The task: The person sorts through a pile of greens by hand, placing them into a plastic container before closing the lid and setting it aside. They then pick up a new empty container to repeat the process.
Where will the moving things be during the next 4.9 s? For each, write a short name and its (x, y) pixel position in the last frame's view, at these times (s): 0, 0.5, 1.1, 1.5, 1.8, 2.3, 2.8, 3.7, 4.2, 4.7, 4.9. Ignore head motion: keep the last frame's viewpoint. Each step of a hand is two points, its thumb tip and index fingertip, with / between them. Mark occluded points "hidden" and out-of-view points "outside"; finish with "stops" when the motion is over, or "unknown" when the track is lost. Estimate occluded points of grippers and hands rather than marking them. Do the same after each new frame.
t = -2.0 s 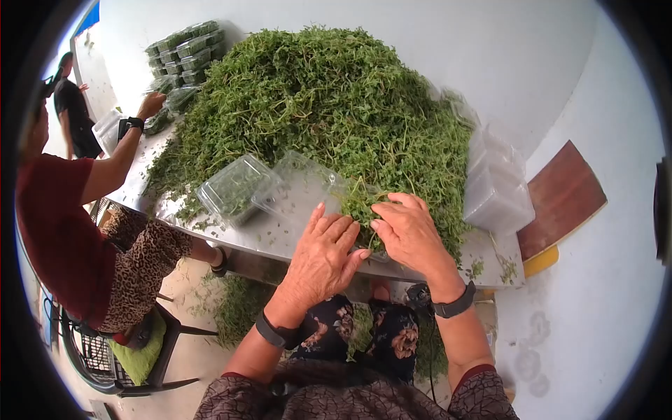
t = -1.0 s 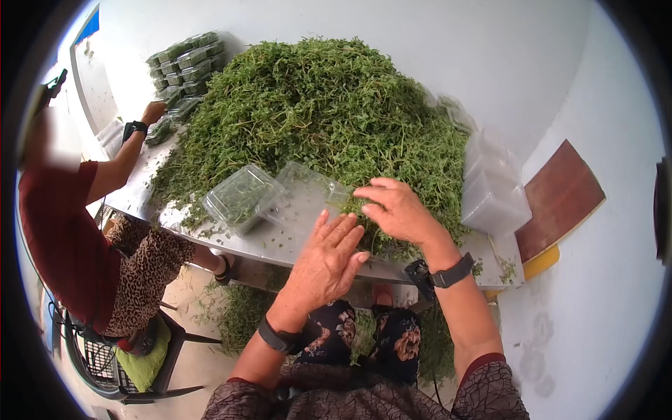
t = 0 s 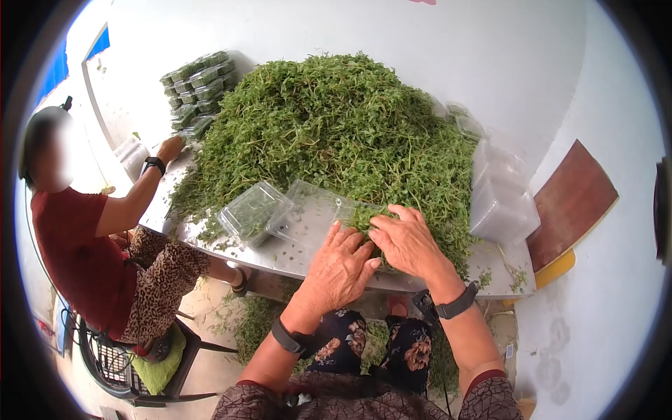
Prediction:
left hand: (376, 261)/(371, 245) (363, 259)/(360, 241) (368, 260)/(366, 238) (374, 265)/(369, 245) (341, 272)/(348, 249) (332, 279)/(338, 257) (335, 282)/(338, 264) (360, 282)/(365, 258) (354, 260)/(363, 251) (355, 244)/(363, 238) (344, 247)/(351, 237)
right hand: (372, 232)/(375, 226) (388, 228)/(383, 217) (397, 256)/(393, 238) (389, 244)/(388, 228) (435, 215)/(437, 199) (441, 205)/(442, 204) (443, 189)/(439, 186) (392, 252)/(383, 238) (386, 258)/(386, 247) (381, 261)/(384, 253) (385, 261)/(383, 247)

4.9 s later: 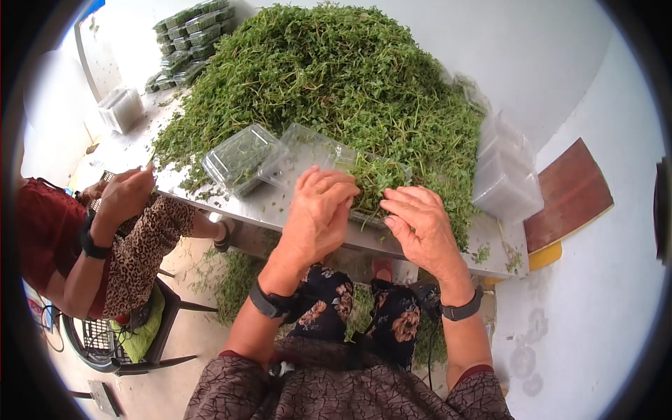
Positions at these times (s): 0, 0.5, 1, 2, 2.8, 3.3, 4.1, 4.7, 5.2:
clear plastic clamshell container: (342, 168) (339, 175) (335, 181) (337, 186) (339, 187) (343, 177) (345, 177) (341, 181) (338, 184)
left hand: (344, 200)/(354, 190) (320, 207)/(332, 193) (324, 215)/(334, 205) (333, 231)/(342, 216) (337, 231)/(344, 218) (348, 214)/(357, 193) (373, 224)/(356, 216) (375, 225)/(359, 212) (376, 226)/(358, 219)
right hand: (388, 220)/(387, 204) (378, 233)/(373, 215) (374, 225)/(375, 219) (379, 220)/(379, 213) (371, 221)/(374, 204) (371, 223)/(376, 204) (401, 205)/(402, 183) (376, 195)/(387, 195) (372, 182)/(374, 166)

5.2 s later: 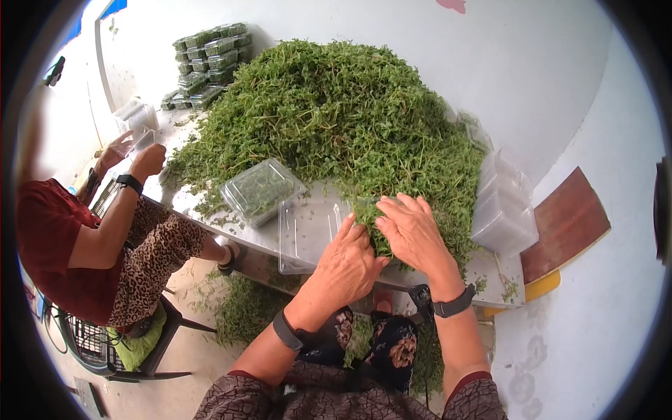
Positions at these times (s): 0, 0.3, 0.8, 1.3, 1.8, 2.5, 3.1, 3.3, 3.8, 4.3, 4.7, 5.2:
clear plastic clamshell container: (349, 220) (347, 222) (354, 234) (354, 234) (354, 234) (351, 238) (351, 240) (350, 241) (348, 246) (361, 241) (387, 232) (389, 227)
left hand: (382, 260)/(366, 253) (383, 258)/(368, 250) (335, 257)/(336, 240) (284, 271)/(285, 239) (289, 280)/(298, 268) (293, 291)/(301, 277) (298, 297)/(307, 282) (299, 300)/(308, 284) (303, 307)/(315, 290) (334, 282)/(354, 266) (375, 256)/(399, 220) (391, 238)/(374, 195)
right hand: (380, 220)/(381, 205) (375, 226)/(379, 218) (415, 220)/(409, 204) (423, 280)/(428, 256) (399, 283)/(402, 263) (394, 267)/(395, 260) (385, 263)/(389, 258) (386, 258)/(389, 254) (380, 267)/(384, 267) (387, 275)/(390, 261) (408, 264)/(419, 242) (407, 259)/(424, 235)

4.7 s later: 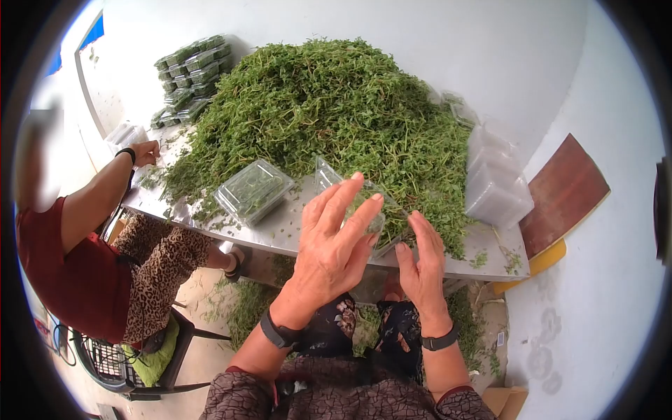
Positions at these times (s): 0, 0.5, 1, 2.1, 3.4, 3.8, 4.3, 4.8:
clear plastic clamshell container: (373, 213) (378, 210) (365, 232) (361, 236) (359, 220) (356, 209) (338, 210) (339, 207)
left hand: (363, 237)/(378, 197) (380, 220)/(358, 180) (352, 232)/(326, 197) (332, 209)/(330, 201) (374, 259)/(337, 210) (360, 249)/(326, 203) (329, 228)/(302, 199) (330, 230)/(306, 201)
right hand: (399, 244)/(409, 220) (400, 240)/(414, 214) (405, 243)/(412, 219) (398, 242)/(399, 228) (392, 244)/(389, 233) (386, 248)/(382, 237) (418, 216)/(416, 200) (394, 178)/(393, 159)

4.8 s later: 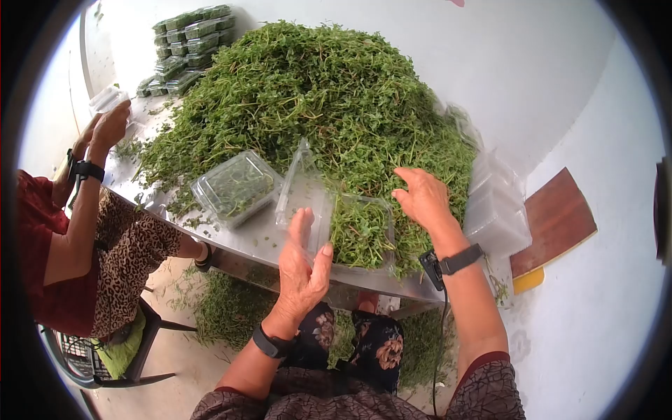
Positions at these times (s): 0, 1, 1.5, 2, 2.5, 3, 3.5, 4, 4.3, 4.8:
long-stemmed sprig of greens: hidden (458, 180) (436, 223) (422, 252) (375, 302) (361, 335) (379, 317) (386, 319) (382, 322) (382, 332)
left hand: (324, 246)/(300, 210) (327, 243)/(304, 210) (327, 244)/(296, 207) (311, 241)/(296, 261) (319, 304)/(330, 281) (345, 333)/(353, 327) (357, 314)/(364, 318) (376, 319)/(381, 322) (374, 327)/(369, 331) (375, 339)/(376, 334)
right hand: (396, 193)/(398, 172) (461, 188)/(454, 185) (433, 235)/(424, 231) (428, 263)/(418, 258) (377, 307)/(370, 304) (366, 336)/(362, 331) (405, 311)/(393, 313) (404, 314)/(398, 306) (387, 324)/(387, 312) (388, 339)/(385, 332)

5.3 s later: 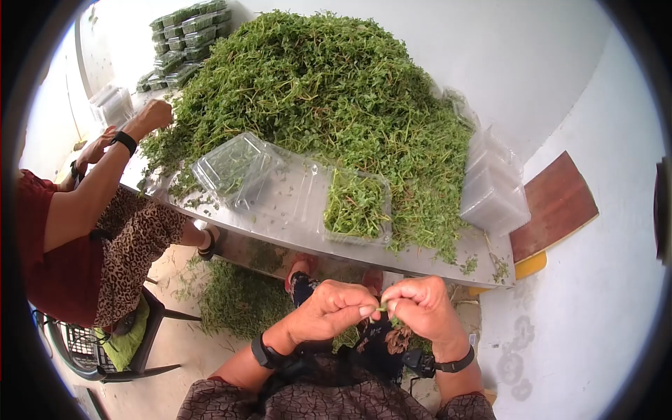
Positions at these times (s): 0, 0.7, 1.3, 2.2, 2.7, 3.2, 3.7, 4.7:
long-stemmed sprig of greens: (382, 310) (364, 300) (359, 293) hidden hidden hidden hidden hidden
small tuft of green leaves: hidden hidden hidden (425, 156) (420, 152) (381, 184) hidden hidden
left hand: (371, 310)/(374, 316) (352, 306)/(363, 297) (350, 296)/(359, 288) (347, 298)/(348, 292) stops
right hand: (392, 301)/(383, 302) (400, 172)/(396, 164) (380, 205)/(374, 188) (427, 157)/(425, 159) (422, 151)/(420, 154) (401, 174)/(397, 164) (379, 209)/(373, 193) (367, 211)/(361, 188)

